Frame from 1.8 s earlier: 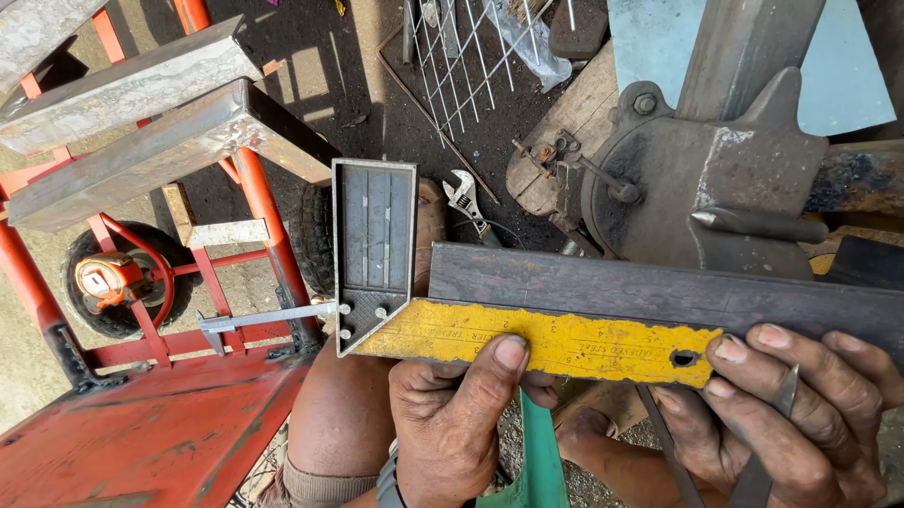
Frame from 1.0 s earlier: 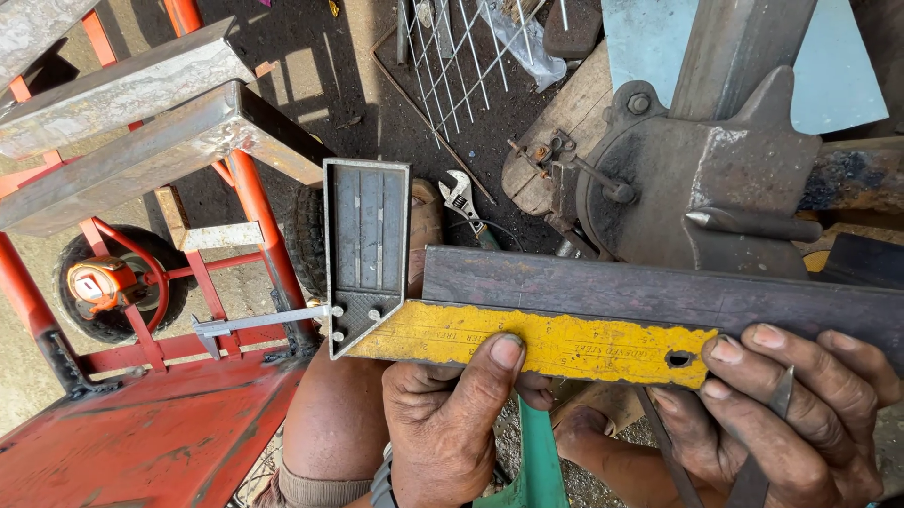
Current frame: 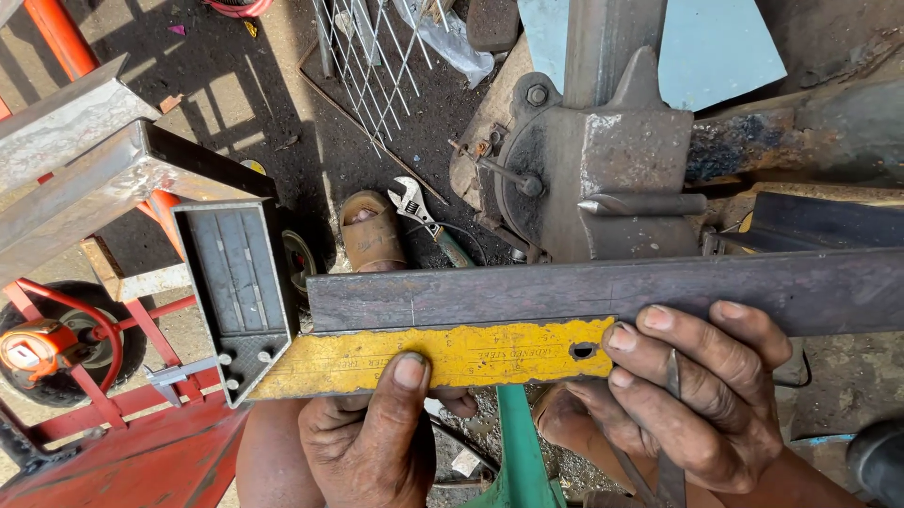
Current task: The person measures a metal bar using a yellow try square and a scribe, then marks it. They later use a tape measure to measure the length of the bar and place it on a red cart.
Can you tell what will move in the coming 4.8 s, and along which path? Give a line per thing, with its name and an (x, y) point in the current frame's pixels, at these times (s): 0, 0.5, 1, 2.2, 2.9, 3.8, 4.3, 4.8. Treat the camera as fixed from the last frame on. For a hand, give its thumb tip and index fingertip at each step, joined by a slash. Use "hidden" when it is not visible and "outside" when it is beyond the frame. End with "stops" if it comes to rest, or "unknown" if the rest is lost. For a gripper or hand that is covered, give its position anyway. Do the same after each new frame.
yellow try square: (353, 358) (349, 357) (366, 350) (380, 345) (382, 341) (372, 350) (362, 357) (361, 355)
steel dividers (scribe): (670, 473) (672, 476) (685, 492) (692, 331) (747, 344) (892, 385) (684, 380) (661, 388)
left hand: (414, 364)/(448, 394) (486, 365)/(479, 355) (510, 341)/(516, 351) (516, 343)/(516, 399) (523, 341)/(533, 406) (511, 351)/(532, 361) (507, 348)/(478, 308) (503, 344)/(405, 253)
right hand: (580, 394)/(626, 395) (568, 391)/(623, 390) (595, 408)/(628, 389) (472, 335)/(480, 329) (552, 319)/(555, 303) (831, 348)/(769, 284) (682, 462)/(667, 407) (555, 426)/(649, 407)

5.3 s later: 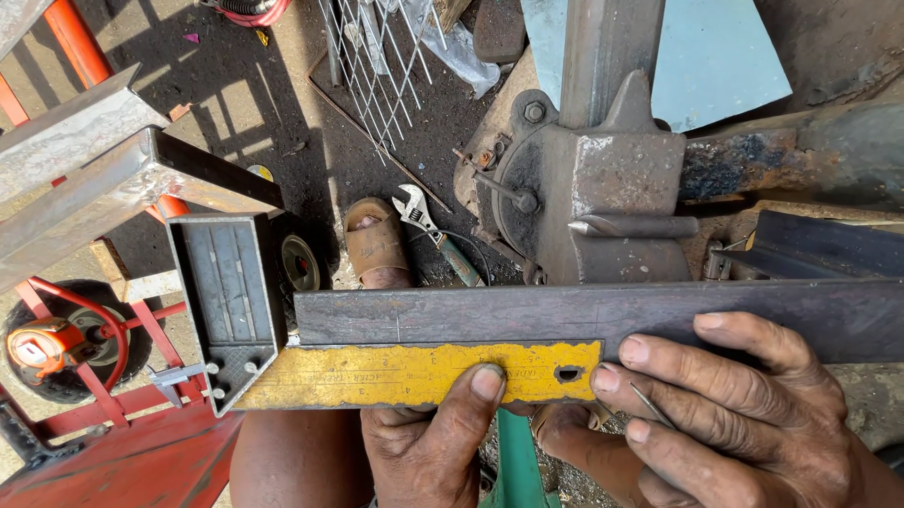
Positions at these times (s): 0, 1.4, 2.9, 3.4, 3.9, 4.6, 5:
yellow try square: (349, 375) (363, 357) (375, 350) (362, 358) (367, 358) (367, 443) (387, 494)
steel dividers (scribe): (657, 412) (800, 385) (811, 379) (711, 412) (676, 401) (865, 396) outside
left hand: (493, 371)/(416, 284) (538, 352)/(540, 355) (545, 358)/(526, 426) (533, 364)/(539, 396) (524, 360)/(525, 414) (548, 461)/(564, 470) (566, 492)/(559, 465)
right hand: (542, 445)/(640, 431) (807, 410)/(698, 373) (672, 346)/(643, 331) (530, 359)/(502, 321) (479, 361)/(456, 328) (892, 437)/(835, 378) (674, 484)/(683, 449)

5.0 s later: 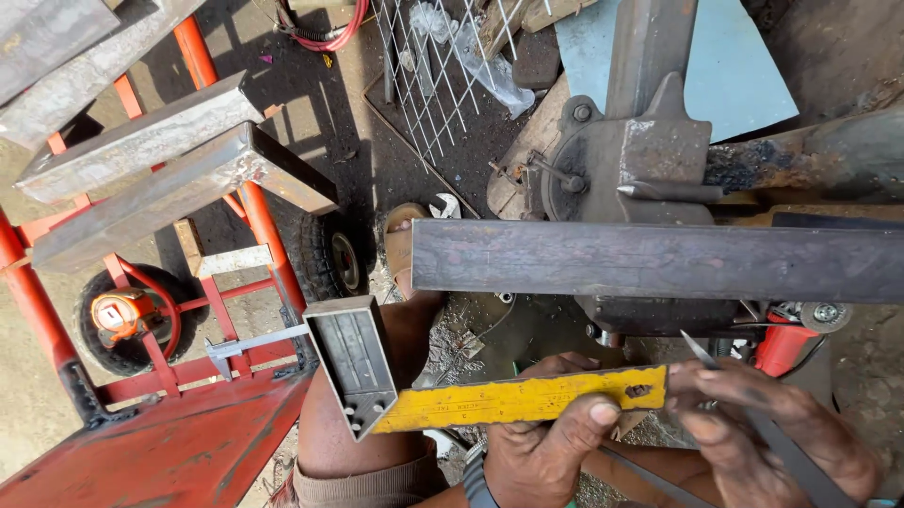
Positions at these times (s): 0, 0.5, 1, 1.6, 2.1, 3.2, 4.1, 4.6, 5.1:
yellow try square: (445, 405) (443, 346) (430, 290) (422, 283) (422, 282) (429, 281) stops
steel dividers (scribe): (784, 452) (770, 420) (705, 401) (691, 395) (691, 390) (686, 393) (690, 385) stops
left hand: (603, 401)/(595, 386) (524, 351)/(526, 359) (501, 299)/(520, 363) (497, 296)/(517, 345) (499, 294)/(516, 346) (503, 291)/(523, 345) (513, 282)/(527, 347) (512, 278)/(529, 341) (532, 280)/(546, 340)
right hand: (696, 406)/(704, 378) (668, 348)/(710, 332) (612, 336)/(656, 328) (612, 324)/(653, 319) (611, 324)/(656, 317) (614, 322)/(651, 311) (627, 320)/(671, 314) (625, 322)/(668, 315) (622, 323)/(663, 314)

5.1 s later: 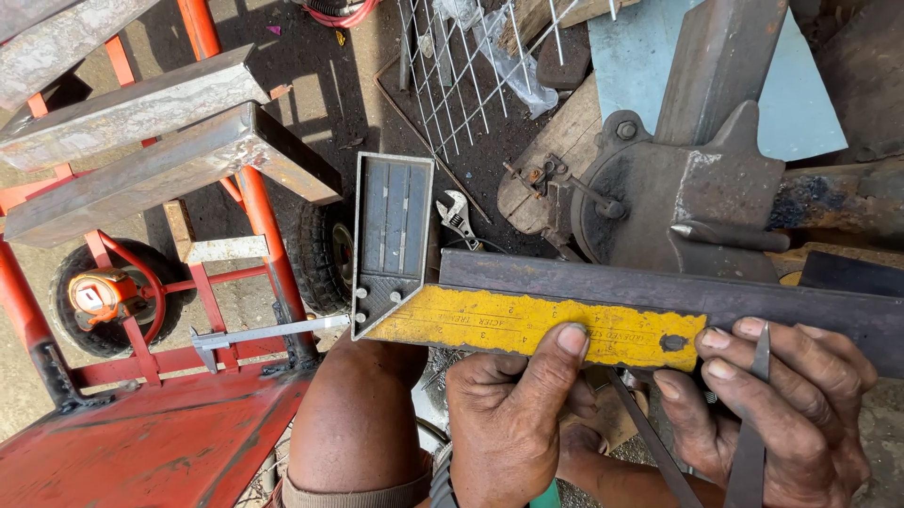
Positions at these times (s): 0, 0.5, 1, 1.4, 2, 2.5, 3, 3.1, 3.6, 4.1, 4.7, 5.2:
yellow try square: (462, 316) (463, 316) (468, 316) (456, 321) (456, 319) (458, 318) (460, 317) (459, 317) (459, 316) (472, 303) (478, 303) (480, 293)
steel dividers (scribe): (746, 459) (750, 459) (754, 461) (749, 476) (749, 479) (739, 482) (742, 485) (742, 485) (739, 484) (730, 474) (735, 473) outside
left hand: (578, 330)/(589, 398) (578, 331)/(591, 402) (579, 333)/(591, 399) (563, 340)/(583, 401) (560, 338)/(578, 397) (562, 338)/(579, 405) (567, 335)/(588, 406) (567, 336)/(591, 408) (570, 333)/(593, 406) (596, 321)/(613, 400) (602, 320)/(615, 397) (618, 308)/(606, 389)
right hand: (668, 381)/(720, 381) (668, 381)/(723, 384) (669, 382)/(730, 388) (653, 388)/(713, 389) (654, 392)/(714, 399) (652, 384)/(710, 395) (663, 381)/(713, 392) (660, 381)/(711, 394) (664, 380)/(714, 394) (671, 374)/(715, 377) (676, 370)/(723, 378) (795, 424)/(766, 351)

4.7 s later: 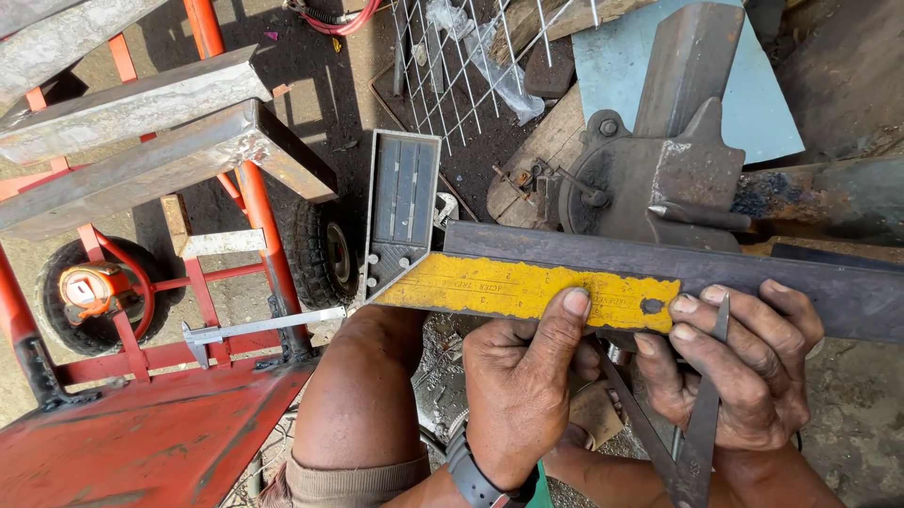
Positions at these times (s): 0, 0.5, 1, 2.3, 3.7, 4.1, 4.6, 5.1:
yellow try square: (466, 282) (466, 277) (473, 270) (461, 273) (289, 458) (171, 366) (68, 228) (264, 273)
steel dividers (scribe): (698, 430) (853, 493) (871, 276) outside outside outside outside hidden
left hand: (578, 295)/(591, 366) (592, 282)/(583, 357) (594, 282)/(552, 358) (584, 273)/(552, 346) (431, 446)/(444, 507) (263, 313)/(282, 332) (113, 250)/(104, 208) (215, 282)/(228, 274)
right hand: (646, 342)/(686, 346) (751, 388)/(723, 321) (598, 241)/(582, 240) (787, 262)/(774, 263) (846, 471)/(821, 444) outside outside/(816, 504) outside/(804, 498)

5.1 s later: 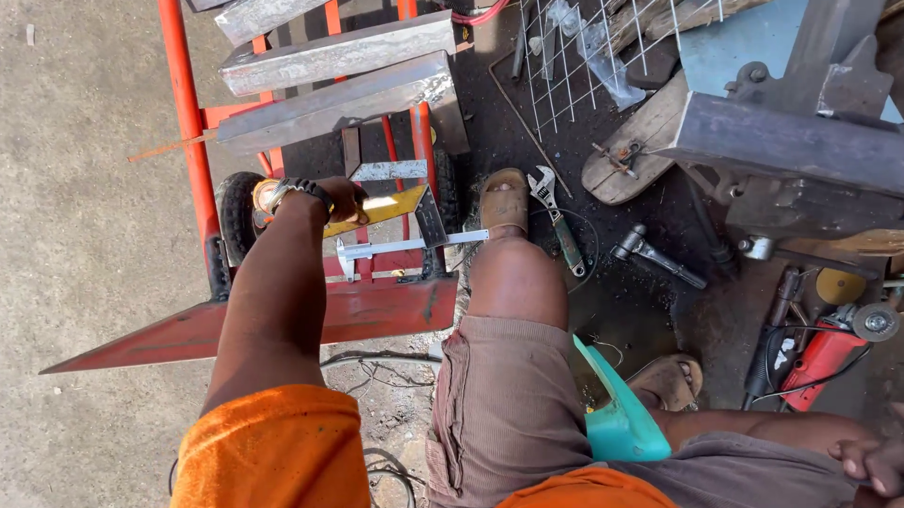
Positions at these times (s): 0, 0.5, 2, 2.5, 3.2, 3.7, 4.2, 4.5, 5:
metal vise handle: (822, 262) (822, 262) (828, 249) (816, 246) (816, 242) (796, 243) (777, 257) (732, 232) (748, 238)
left hand: (352, 211)/(359, 208) (379, 220)/(366, 193) (757, 244)/(728, 241) (754, 243)/(733, 245) (765, 238)/(727, 253) (764, 236)/(734, 254) (718, 218)/(702, 221) (666, 231)/(679, 205) (735, 228)/(695, 210)
right hand: (893, 500)/(903, 424) (898, 439)/(879, 375) (758, 317)/(760, 324) (716, 270)/(712, 270) (657, 256)/(655, 255) (640, 256)/(641, 258) (847, 272)/(850, 270) outside outside

